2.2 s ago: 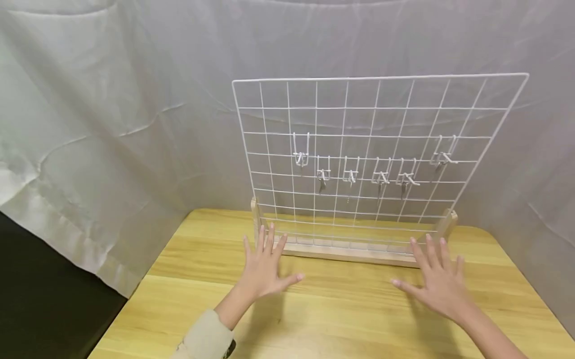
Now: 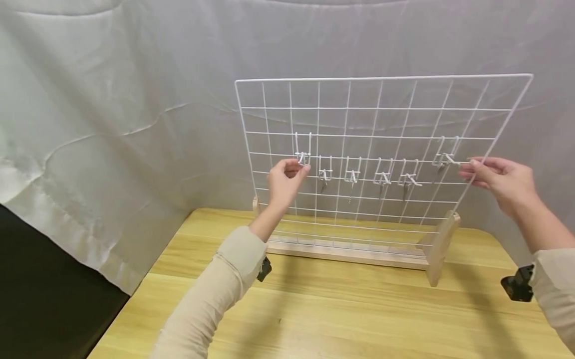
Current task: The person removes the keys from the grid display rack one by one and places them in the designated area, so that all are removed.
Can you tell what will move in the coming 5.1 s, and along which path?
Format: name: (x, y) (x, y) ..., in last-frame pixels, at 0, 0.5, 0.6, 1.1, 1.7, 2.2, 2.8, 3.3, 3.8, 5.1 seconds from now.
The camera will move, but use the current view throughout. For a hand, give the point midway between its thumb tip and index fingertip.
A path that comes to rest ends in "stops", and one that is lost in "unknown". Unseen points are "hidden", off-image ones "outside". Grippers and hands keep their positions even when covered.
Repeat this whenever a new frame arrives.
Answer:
silver key on a ring: (304, 168) (303, 171) (303, 171) (301, 173) (298, 177) (294, 181) (293, 187) (293, 214) (298, 238) (298, 288)
left hand: (306, 165) (304, 164) (304, 164) (302, 165) (300, 170) (296, 174) (296, 182) (296, 207) (299, 233) (300, 282)

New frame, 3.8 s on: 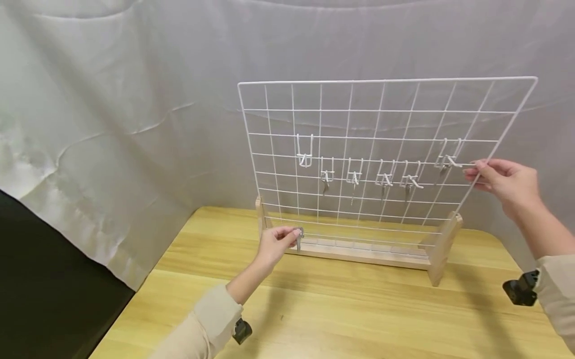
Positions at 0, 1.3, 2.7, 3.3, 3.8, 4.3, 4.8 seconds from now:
silver key on a ring: (299, 237) (300, 287) (298, 292) stops
left hand: (301, 232) (302, 281) (296, 292) (292, 281) (303, 234) (316, 207) (327, 184)

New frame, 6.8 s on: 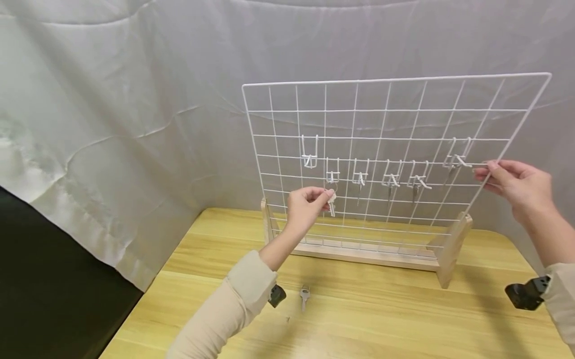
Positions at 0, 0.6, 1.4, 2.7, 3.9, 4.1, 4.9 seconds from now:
silver key on a ring: (332, 200) (333, 231) (333, 273) (331, 299) stops
left hand: (333, 193) (337, 227) (336, 267) (332, 297) (328, 274) (336, 266) (347, 208)

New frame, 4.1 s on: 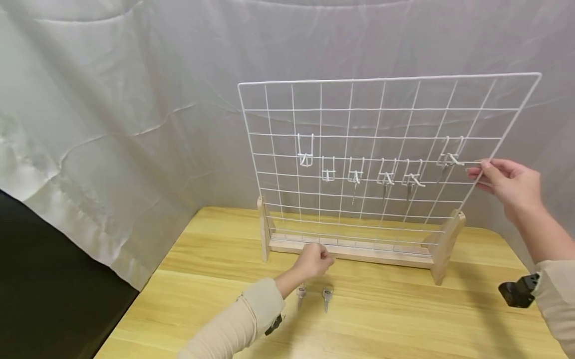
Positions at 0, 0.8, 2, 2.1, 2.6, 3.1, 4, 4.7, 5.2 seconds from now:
silver key on a ring: (355, 186) (355, 186) (357, 186) (357, 186) (357, 193) (355, 200) (352, 246) (355, 279) (354, 297)
left hand: (332, 264) (342, 207) (362, 186) (361, 186) (360, 190) (358, 191) (354, 240) (358, 274) (355, 289)

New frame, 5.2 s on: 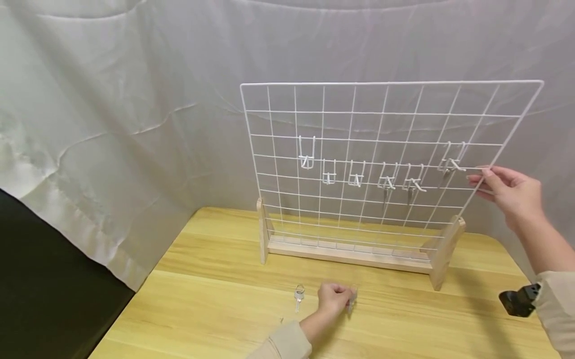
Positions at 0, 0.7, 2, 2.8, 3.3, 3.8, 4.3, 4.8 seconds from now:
left hand: (354, 293) (350, 299) (348, 304) (345, 304) (345, 277) (358, 250) (372, 218) (384, 201)

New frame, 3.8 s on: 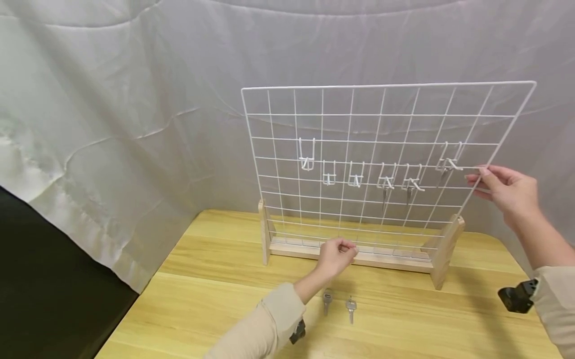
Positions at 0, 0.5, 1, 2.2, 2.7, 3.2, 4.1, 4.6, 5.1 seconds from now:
silver key on a ring: (385, 194) (385, 194) (385, 194) (387, 192) (387, 195) (388, 201) (387, 209) (384, 222) (382, 247)
left hand: (358, 250) (372, 218) (384, 201) (391, 193) (392, 194) (391, 196) (389, 200) (387, 214) (386, 238)

